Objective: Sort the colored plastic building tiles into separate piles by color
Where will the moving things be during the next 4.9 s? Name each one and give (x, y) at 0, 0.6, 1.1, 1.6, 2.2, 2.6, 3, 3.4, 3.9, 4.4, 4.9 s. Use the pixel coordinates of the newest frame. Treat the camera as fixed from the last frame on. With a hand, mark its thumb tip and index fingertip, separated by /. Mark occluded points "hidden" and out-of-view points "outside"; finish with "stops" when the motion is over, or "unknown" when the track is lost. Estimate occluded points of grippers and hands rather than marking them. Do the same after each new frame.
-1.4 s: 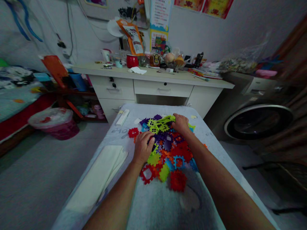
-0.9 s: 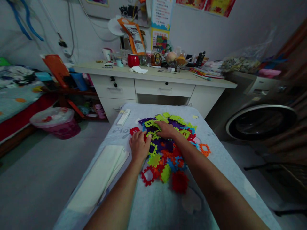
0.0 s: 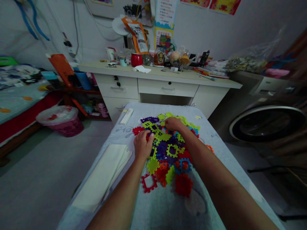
left hand: (152, 135)/(151, 133) (147, 137)/(143, 128) (152, 136)/(152, 133) (157, 140)/(154, 136) (158, 139)/(156, 134) (155, 137)/(154, 132) (154, 136)/(153, 133) (153, 136)/(152, 133) (154, 137)/(154, 135) (161, 173)/(154, 142) (163, 184)/(158, 147)
right hand: (167, 126)/(166, 127) (147, 130)/(145, 117) (172, 136)/(168, 128) (192, 136)/(196, 132) (178, 137)/(179, 124) (174, 133)/(174, 119) (193, 177)/(194, 147) (186, 159)/(184, 140) (187, 142)/(186, 131) (193, 187)/(196, 154) (183, 175)/(186, 149)

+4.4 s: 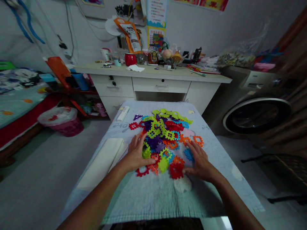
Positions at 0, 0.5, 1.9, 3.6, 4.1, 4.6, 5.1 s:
pile of colorful plastic building tiles: (162, 141) (162, 136) (163, 134) (163, 137) stops
left hand: (153, 160)/(147, 134) (155, 170)/(151, 138) (163, 139)/(158, 122) (155, 135)/(149, 118) (158, 129)/(154, 115) (161, 122)/(160, 111) (156, 120)/(158, 119)
right hand: (181, 171)/(185, 143) (173, 161)/(176, 139) (166, 142)/(166, 124) unknown

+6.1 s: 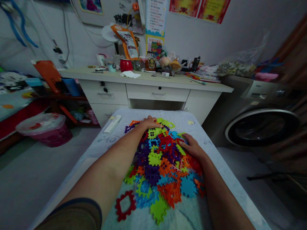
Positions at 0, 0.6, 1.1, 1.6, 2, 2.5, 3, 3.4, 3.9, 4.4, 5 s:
pile of colorful plastic building tiles: (161, 160) (162, 164) (160, 165) (157, 164) (158, 164) (159, 166) (160, 162) (161, 162) (162, 161) (160, 165) (159, 165)
left hand: (161, 127)/(157, 124) (160, 148)/(162, 142) (148, 193)/(153, 155) (144, 211)/(148, 162) (148, 199)/(148, 156) (147, 181)/(141, 147) (131, 161)/(137, 137) (142, 125)/(138, 120) (150, 133)/(150, 130) (155, 172)/(158, 150) (137, 196)/(132, 154)
right hand: (180, 142)/(181, 136) (177, 139)/(177, 134) (164, 123)/(165, 122) (154, 131)/(159, 122) (157, 135)/(154, 133) (153, 163)/(147, 157) (186, 150)/(188, 143) (185, 152)/(184, 146) (185, 151)/(186, 144) (178, 142)/(177, 137) (189, 164)/(192, 144)

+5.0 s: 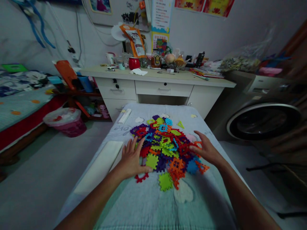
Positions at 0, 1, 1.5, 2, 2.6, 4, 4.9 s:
pile of colorful plastic building tiles: (166, 147) (163, 144) (161, 144) (163, 145) (163, 145) (163, 141) (163, 141)
left hand: (149, 168)/(143, 139) (153, 161)/(149, 137) (153, 160)/(146, 136) (155, 166)/(146, 137) (159, 157)/(150, 134) (154, 156)/(151, 140) (155, 147)/(150, 136)
right hand: (190, 146)/(193, 131) (179, 145)/(179, 130) (161, 134)/(160, 122) (180, 128)/(182, 124) (170, 132)/(168, 130) (181, 142)/(178, 132) (182, 135)/(178, 132)

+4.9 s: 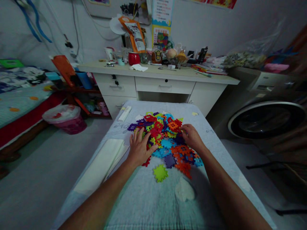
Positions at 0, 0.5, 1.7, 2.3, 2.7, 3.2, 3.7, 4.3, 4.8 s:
pile of colorful plastic building tiles: (164, 139) (163, 140) (164, 143) (159, 143) (161, 146) (161, 147) (160, 147) (163, 148) (164, 148)
left hand: (155, 145)/(150, 134) (148, 131)/(142, 127) (148, 130)/(146, 124) (142, 126)/(141, 123) (140, 125)/(140, 123) (141, 127)/(137, 124) (141, 125)/(141, 124) (141, 126)/(143, 126) (141, 126)/(143, 127)
right hand: (183, 133)/(179, 131) (171, 125)/(172, 118) (162, 119)/(162, 120) unknown

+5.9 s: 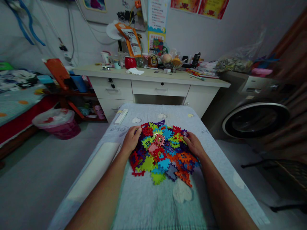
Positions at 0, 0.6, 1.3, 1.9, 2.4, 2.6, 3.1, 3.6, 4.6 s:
left hand: (141, 129)/(142, 128) (150, 149)/(144, 130) (152, 167)/(148, 144) (143, 138)/(141, 131) (142, 130)/(142, 129) (141, 129)/(141, 127) (139, 129)/(139, 126) (141, 131)/(139, 129) (137, 132)/(139, 128)
right hand: (185, 137)/(186, 133) (184, 155)/(186, 135) (176, 152)/(176, 140) (178, 126)/(175, 125) (169, 129)/(169, 126) (169, 129)/(168, 123) (168, 127)/(168, 124) (167, 123)/(168, 123) (182, 126)/(181, 122)

